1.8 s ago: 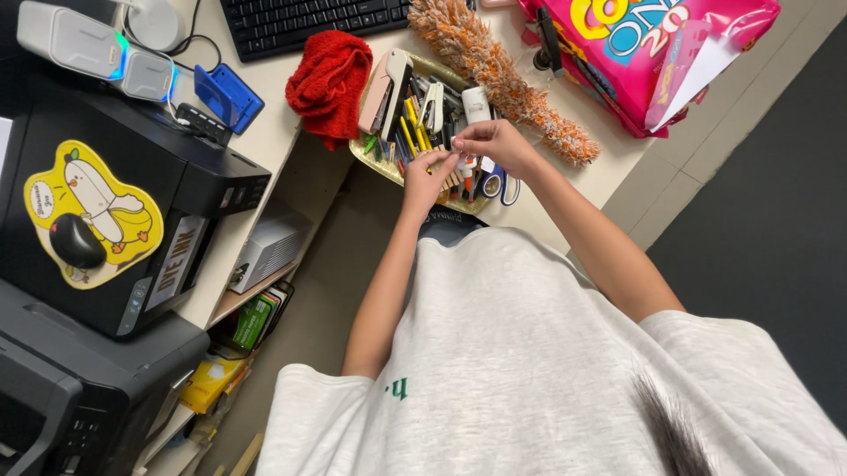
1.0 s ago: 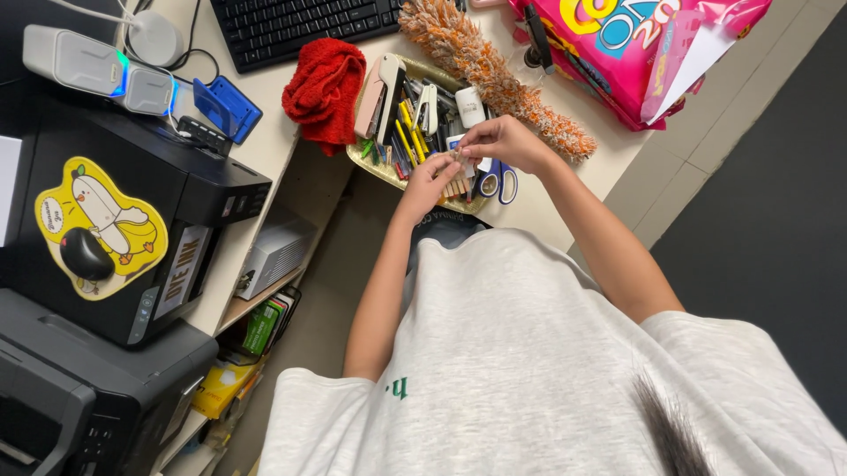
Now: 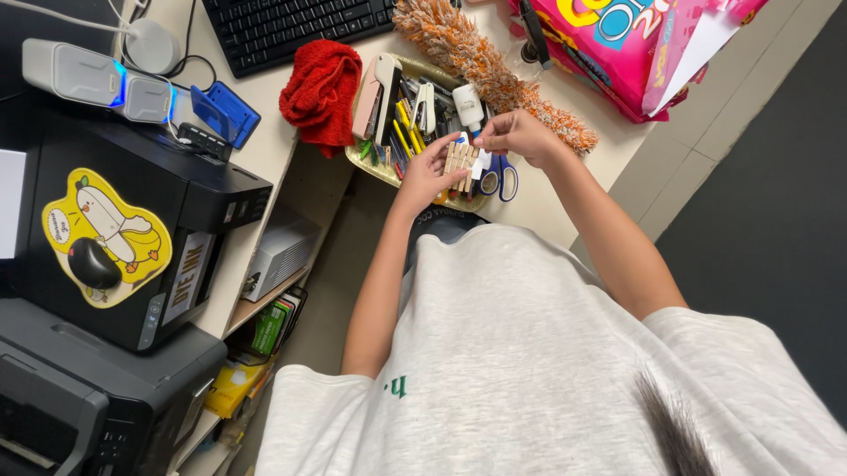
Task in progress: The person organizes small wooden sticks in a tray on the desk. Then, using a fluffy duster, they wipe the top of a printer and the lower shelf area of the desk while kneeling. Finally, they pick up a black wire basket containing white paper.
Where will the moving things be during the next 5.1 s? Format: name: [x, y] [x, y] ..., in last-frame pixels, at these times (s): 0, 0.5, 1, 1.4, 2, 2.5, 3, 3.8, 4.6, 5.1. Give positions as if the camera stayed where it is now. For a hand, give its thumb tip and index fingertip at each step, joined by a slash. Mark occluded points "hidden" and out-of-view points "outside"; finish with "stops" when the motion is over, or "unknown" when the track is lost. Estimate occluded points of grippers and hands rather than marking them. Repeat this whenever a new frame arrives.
bunch of small wooden clothespins: [459, 161] [459, 160] [454, 161] [447, 170] [402, 188] [362, 163] [358, 132] [365, 137] [363, 135] [360, 131]
left hand: [467, 174]/[461, 134] [465, 171]/[457, 133] [460, 171]/[451, 132] [453, 179]/[446, 141] [409, 183]/[403, 165] [371, 160]/[366, 144] [365, 149]/[370, 120] stops
right hand: [477, 144]/[480, 146] [475, 148]/[480, 150] [470, 146]/[474, 149] [462, 156]/[464, 160] [413, 124]/[410, 117] [405, 112]/[405, 108] [386, 121]/[391, 113] [388, 132]/[400, 128] [386, 137]/[400, 137] [382, 131]/[396, 133]

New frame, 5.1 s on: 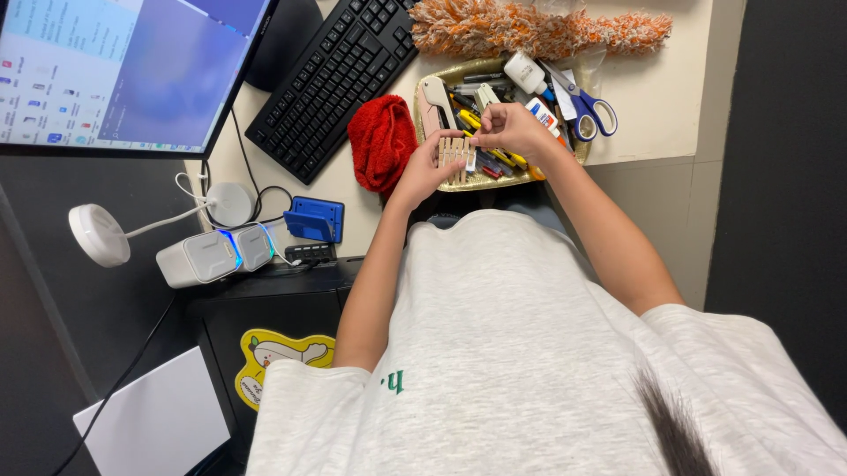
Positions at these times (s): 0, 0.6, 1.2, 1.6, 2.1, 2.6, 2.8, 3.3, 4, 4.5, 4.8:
bunch of small wooden clothespins: [454, 153] [423, 148] [426, 145] [435, 139] [462, 135] [460, 131] [462, 131] [460, 125] [467, 130] [468, 128] [474, 133]
left hand: [466, 163]/[462, 138] [436, 144]/[425, 130] [426, 137]/[424, 127] [446, 145]/[427, 120] [479, 141]/[476, 141] [476, 135]/[476, 133] [475, 136]/[476, 132] [470, 128]/[472, 110] [478, 131]/[474, 109] [475, 133]/[472, 108] [481, 142]/[467, 97]
right hand: [474, 140]/[489, 133] [469, 171]/[483, 166] [475, 175]/[476, 168] [484, 161]/[487, 156] [492, 148]/[489, 141] [492, 141]/[486, 141] [493, 143]/[481, 152] [497, 143]/[492, 149] [492, 142]/[494, 149] [488, 142]/[487, 150] [500, 121]/[492, 118]

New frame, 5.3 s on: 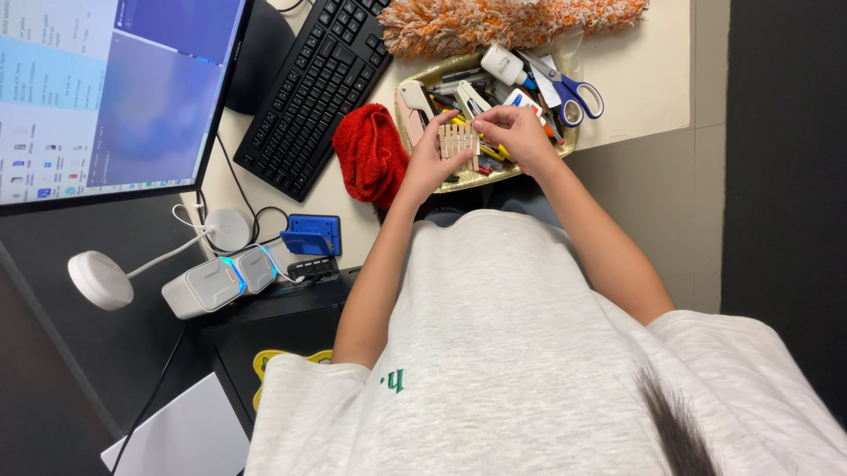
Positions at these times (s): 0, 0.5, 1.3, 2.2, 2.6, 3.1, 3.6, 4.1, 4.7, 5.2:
bunch of small wooden clothespins: [458, 143] [460, 146] [480, 140] [629, 64] [621, 67] stops
left hand: [473, 154]/[458, 112] [476, 158]/[461, 118] [477, 151]/[471, 128] [568, 93]/[565, 81] [580, 103]/[576, 93] [564, 111]/[549, 101] [562, 114]/[551, 107] [519, 126]/[517, 116] [452, 253]/[440, 243] [448, 287]/[435, 276]
right hand: [477, 125]/[473, 124] [479, 130]/[477, 128] [493, 122]/[489, 125] [649, 59]/[653, 44] [641, 58]/[650, 30] [594, 53]/[589, 28] [574, 88]/[565, 54] [547, 136]/[530, 109] [475, 271]/[448, 260] [469, 301]/[441, 292]

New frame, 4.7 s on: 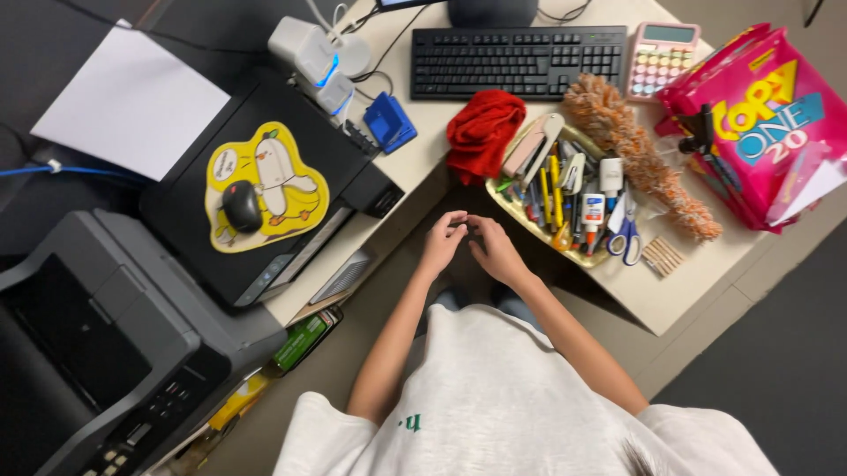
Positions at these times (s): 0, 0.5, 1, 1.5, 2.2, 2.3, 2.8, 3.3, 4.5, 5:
fluffy orange and white duster: [638, 155] [638, 155] [638, 155] [630, 153] [633, 151] [621, 138] [390, 196] [203, 447] outside outside
left hand: [465, 227]/[464, 213] [434, 244]/[434, 229] [445, 216]/[444, 204] [540, 206]/[542, 196] [556, 226]/[558, 219] [553, 224]/[556, 217] [449, 240]/[441, 228] [272, 444]/[255, 437] outside outside
right hand: [472, 246]/[469, 218] [444, 259]/[438, 231] [463, 225]/[454, 199] [662, 203]/[678, 188] [665, 199]/[683, 194] [651, 205]/[670, 195] [471, 267]/[472, 239] outside/[258, 474] outside outside

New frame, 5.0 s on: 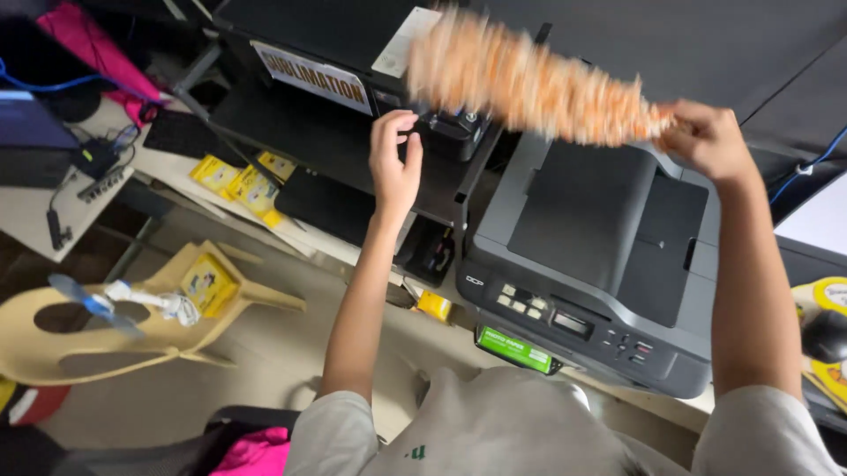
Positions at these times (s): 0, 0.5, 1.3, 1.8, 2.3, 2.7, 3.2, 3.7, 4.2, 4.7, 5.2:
fluffy orange and white duster: [536, 87] [411, 18] outside outside outside [243, 82] [215, 121] [215, 141] [313, 182] [364, 234] [413, 248]
left hand: [417, 137]/[409, 114] [369, 92]/[317, 52] [306, 49]/[232, 15] [333, 36]/outside [300, 23]/outside [238, 88]/[239, 82] [248, 116]/[221, 101] [256, 163]/[228, 142] [317, 187]/[300, 158] [356, 211]/[344, 184] [444, 297]/[416, 234]
right hand: [665, 128]/[652, 114] [542, 75]/[534, 56] [369, 16]/outside unknown

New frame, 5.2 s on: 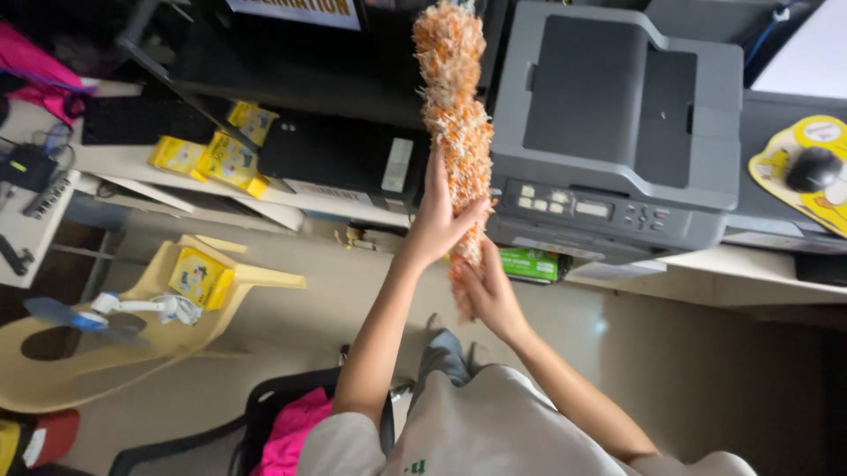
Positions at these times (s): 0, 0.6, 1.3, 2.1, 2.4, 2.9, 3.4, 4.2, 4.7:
fluffy orange and white duster: [458, 139] [426, 188] [322, 165] [355, 142] [448, 187] [419, 163] [322, 212] [384, 227] [391, 286]
left hand: [481, 200]/[441, 142] [414, 249]/[391, 225] [341, 199]/[322, 186] [346, 184]/[329, 165] [388, 201]/[379, 178] [398, 203]/[388, 184] [340, 226]/[324, 218] [369, 274]/[355, 264] [416, 328]/[397, 322]
right hand: [462, 270]/[467, 237] [460, 258]/[453, 236] [371, 231]/[367, 212] [401, 200]/[396, 178] [438, 259]/[443, 243] [426, 218]/[427, 196] [401, 229]/[384, 216] [445, 263]/[434, 249] [464, 325]/[451, 313]

